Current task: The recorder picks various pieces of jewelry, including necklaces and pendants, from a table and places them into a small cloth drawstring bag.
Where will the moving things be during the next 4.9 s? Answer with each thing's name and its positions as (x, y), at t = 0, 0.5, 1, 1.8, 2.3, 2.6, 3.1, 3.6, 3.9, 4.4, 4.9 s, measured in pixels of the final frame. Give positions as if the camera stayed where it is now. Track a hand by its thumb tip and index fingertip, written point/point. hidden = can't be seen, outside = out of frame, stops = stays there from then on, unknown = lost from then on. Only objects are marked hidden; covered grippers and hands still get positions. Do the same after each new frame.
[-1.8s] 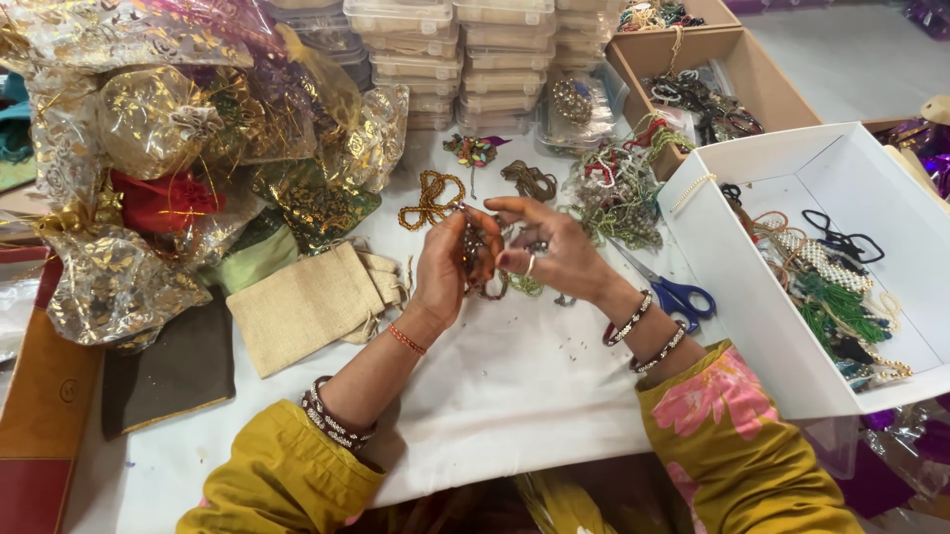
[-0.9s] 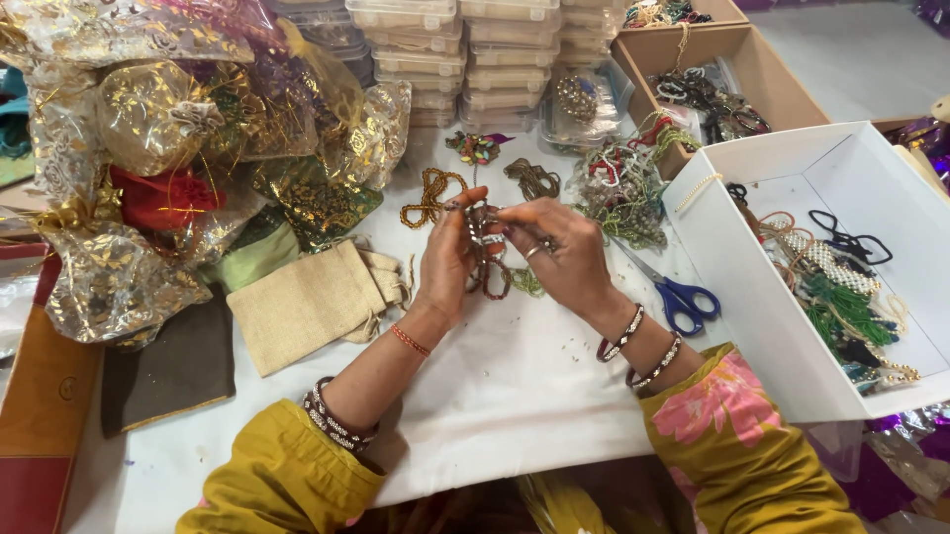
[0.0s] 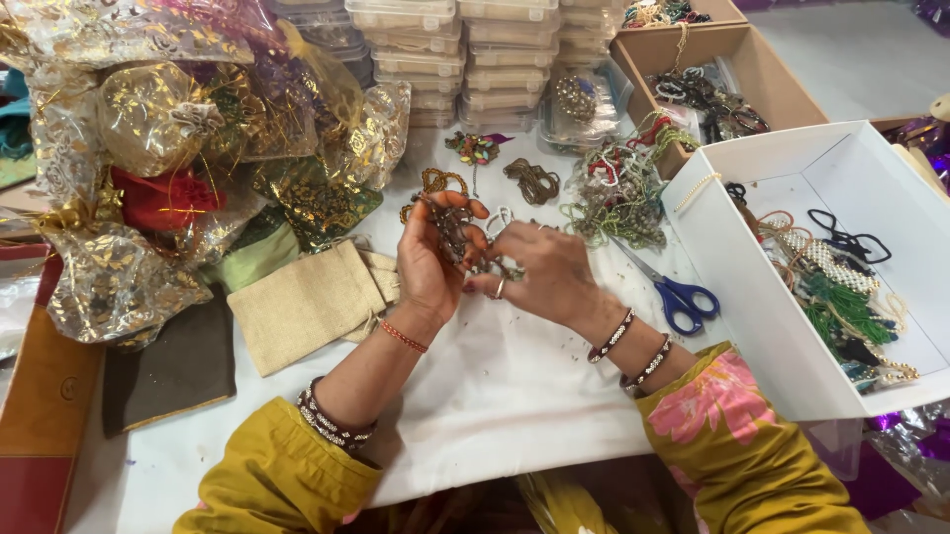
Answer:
dark silver bead necklace: (450, 234) (473, 241) (490, 249) (505, 233) (546, 193) (543, 194) (485, 162) (484, 196) (494, 192) stops
left hand: (417, 199)/(455, 203) (456, 215)/(485, 212) (485, 221)/(514, 220) (501, 247)/(492, 191) (493, 244)/(498, 216) (511, 267)/(525, 260) (523, 291)/(531, 281) (522, 289)/(530, 283) (520, 289)/(530, 280) (521, 284)/(531, 274) (521, 281)/(530, 272)
right hand: (472, 279)/(496, 259) (493, 247)/(497, 232) (501, 237)/(512, 205) (524, 231)/(504, 219) (565, 178)/(565, 171) (566, 183)/(564, 173) (505, 155)/(502, 143) (498, 186)/(489, 181) (572, 166)/(567, 158) (608, 184)/(605, 173) (606, 195)/(606, 185)

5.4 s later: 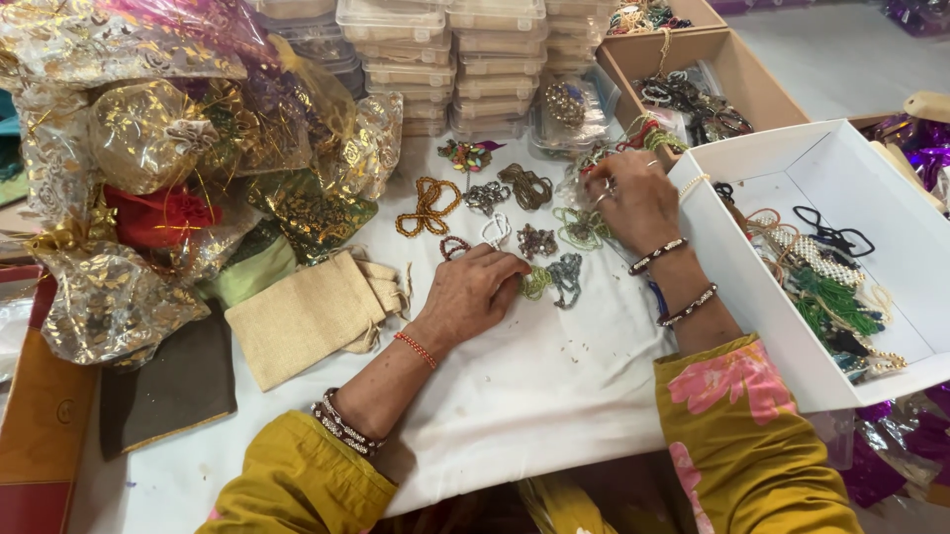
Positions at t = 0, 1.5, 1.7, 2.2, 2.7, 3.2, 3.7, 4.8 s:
grey-brown bead necklace: hidden (503, 251) (495, 273) (477, 266) (488, 278) (495, 281) (480, 273) (513, 262)
left hand: (511, 281)/(522, 273) (474, 228)/(506, 229) (473, 232)/(509, 240) (457, 216)/(480, 243) (491, 243)/(481, 264) (501, 255)/(492, 271) (468, 231)/(472, 252) (477, 239)/(520, 248)
right hand: (585, 194)/(591, 186) (526, 234)/(528, 222) (515, 235)/(517, 226) (513, 295)/(487, 264) (541, 241)/(540, 220) (529, 235)/(521, 220) (489, 328)/(482, 315) (499, 274)/(493, 249)

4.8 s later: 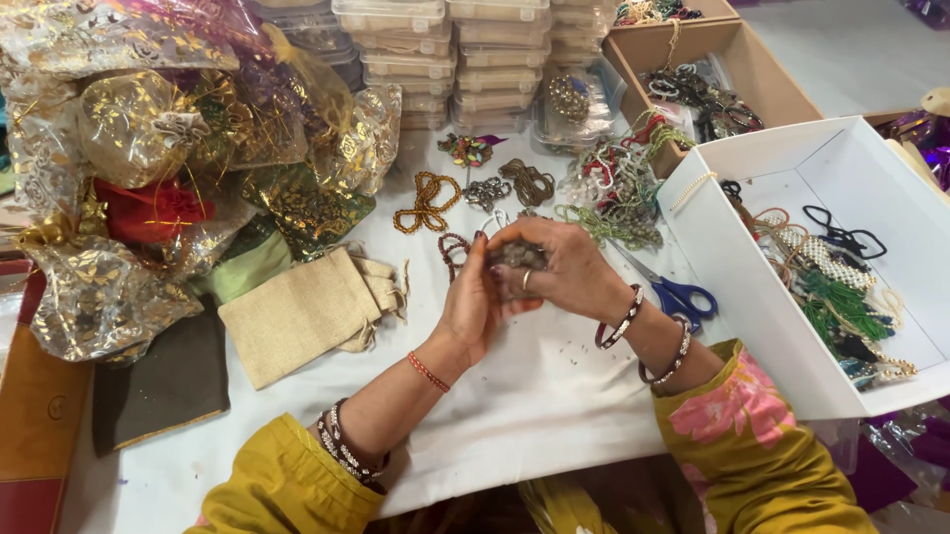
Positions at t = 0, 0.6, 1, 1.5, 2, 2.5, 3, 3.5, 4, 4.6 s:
grey-brown bead necklace: (517, 260) (501, 285) (510, 290) (482, 266) (493, 272) (557, 222) (589, 217) (608, 233) (612, 227) (616, 274)
left hand: (480, 236)/(523, 245) (483, 241)/(519, 268) (492, 247)/(533, 282) (453, 233)/(489, 245) (465, 237)/(508, 254) (484, 252)/(515, 252) (490, 242)/(518, 254) (494, 243)/(519, 253) (500, 245)/(521, 253) (502, 244)/(523, 255)
right hand: (501, 272)/(496, 246) (562, 215)/(546, 212) (548, 254)/(524, 247) (521, 277)/(488, 243) (495, 300)/(470, 249) (544, 249)/(536, 230) (586, 235)/(572, 225) (610, 249)/(590, 242) (605, 238)/(593, 230) (581, 259)/(584, 239)

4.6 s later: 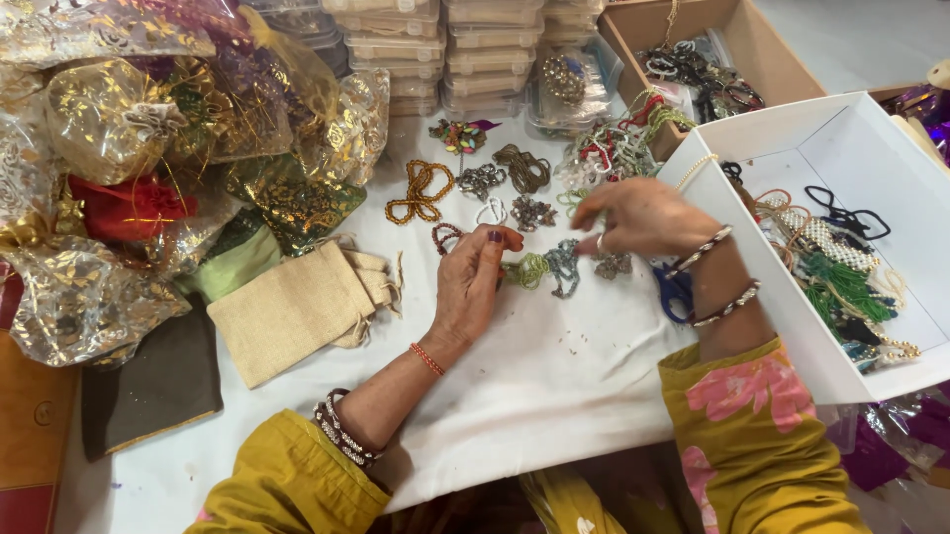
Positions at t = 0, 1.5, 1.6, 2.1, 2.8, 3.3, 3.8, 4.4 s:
beige cloth drawstring bag: (287, 314) (287, 314) (287, 314) (287, 317) (363, 261) (451, 239) (415, 209) (362, 193)
left hand: (496, 234)/(518, 245) (497, 255)/(493, 253) (473, 246)/(469, 246) (360, 293)/(316, 309) (394, 230)/(396, 227) (453, 252)/(444, 251) (433, 241)/(439, 232) (347, 216)/(348, 169)
right hand: (578, 248)/(580, 227) (524, 223)/(526, 214) (525, 221)/(525, 214) (525, 219)/(523, 210) (505, 234)/(504, 225) (502, 234)/(498, 219) (519, 228)/(513, 220) (487, 261)/(478, 233)

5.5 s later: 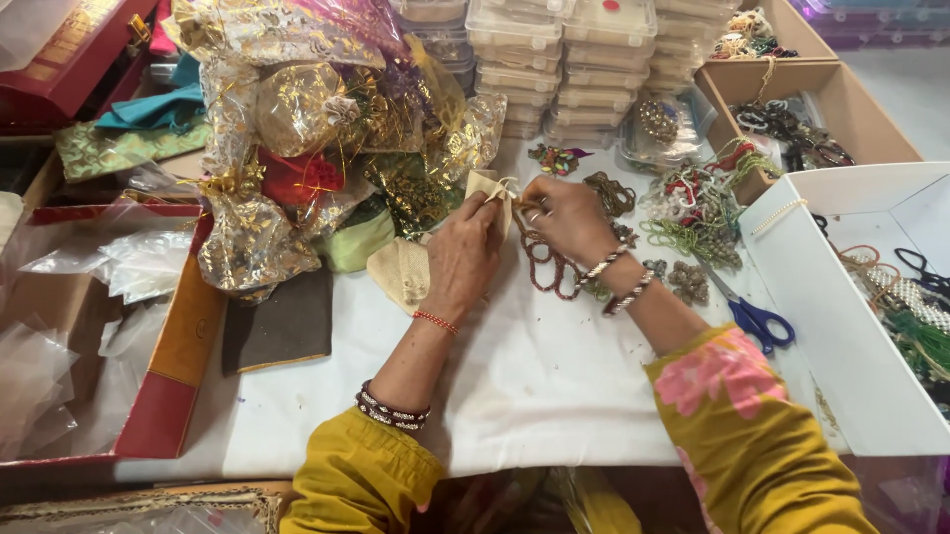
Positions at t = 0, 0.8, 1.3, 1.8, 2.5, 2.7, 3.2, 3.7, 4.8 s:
golden bead necklace: (518, 209) (524, 237) (514, 228) (540, 233) hidden hidden hidden hidden hidden
beige cloth drawstring bag: (487, 202) (486, 209) (482, 203) (501, 208) (519, 195) (511, 188) (550, 196) (537, 209) (550, 228)
left hand: (496, 222)/(498, 204) (525, 252)/(526, 228) (515, 242)/(512, 210) (529, 248)/(536, 214) (514, 235)/(521, 197) (492, 217)/(504, 188) (505, 207)/(494, 160) (513, 209)/(514, 209) (532, 228)/(533, 214)
right hand: (529, 217)/(526, 203) (527, 229)/(525, 215) (523, 225)/(519, 218) (537, 237)/(550, 192) (537, 220)/(544, 201) (554, 202)/(561, 174) (565, 187)/(562, 174) (566, 187)/(555, 178) (570, 213)/(561, 193)

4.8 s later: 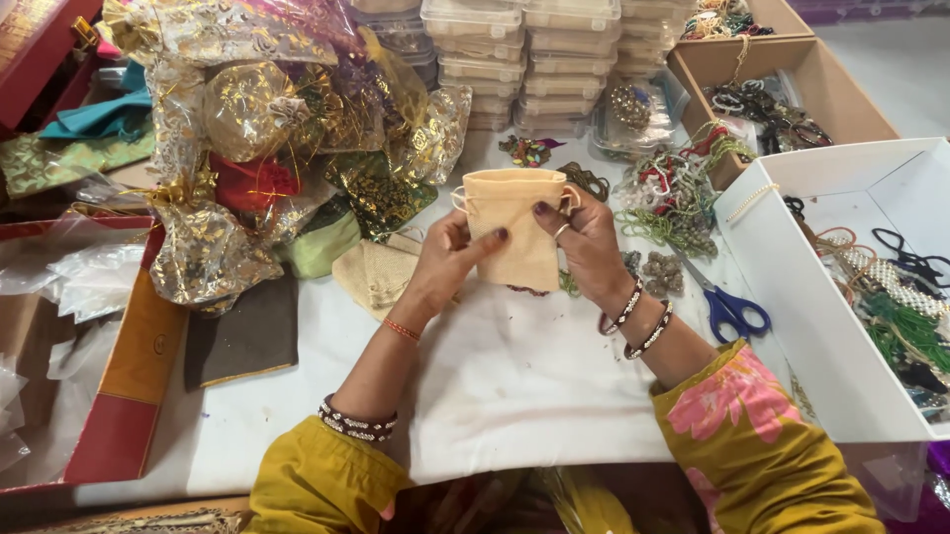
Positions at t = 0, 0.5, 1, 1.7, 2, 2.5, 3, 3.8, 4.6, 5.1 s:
beige cloth drawstring bag: (514, 227) (514, 252) (526, 251) (482, 242) (489, 237) (480, 210) (454, 191) (502, 141) (477, 157) (488, 160)
left hand: (499, 227)/(501, 212) (488, 252)/(502, 226) (506, 265)/(516, 220) (457, 226)/(463, 223) (448, 218)/(466, 221) (467, 206)/(466, 204) (433, 191)/(434, 188) (478, 228)/(468, 203) (482, 232)/(478, 207) (453, 216)/(456, 191)
right hand: (536, 210)/(527, 190) (532, 223)/(534, 210) (536, 221)/(545, 210) (531, 250)/(509, 234) (503, 255)/(504, 223) (546, 197)/(541, 189) (546, 173)/(541, 161) (518, 131)/(523, 107) (494, 147)/(499, 133) (523, 223)/(517, 217)

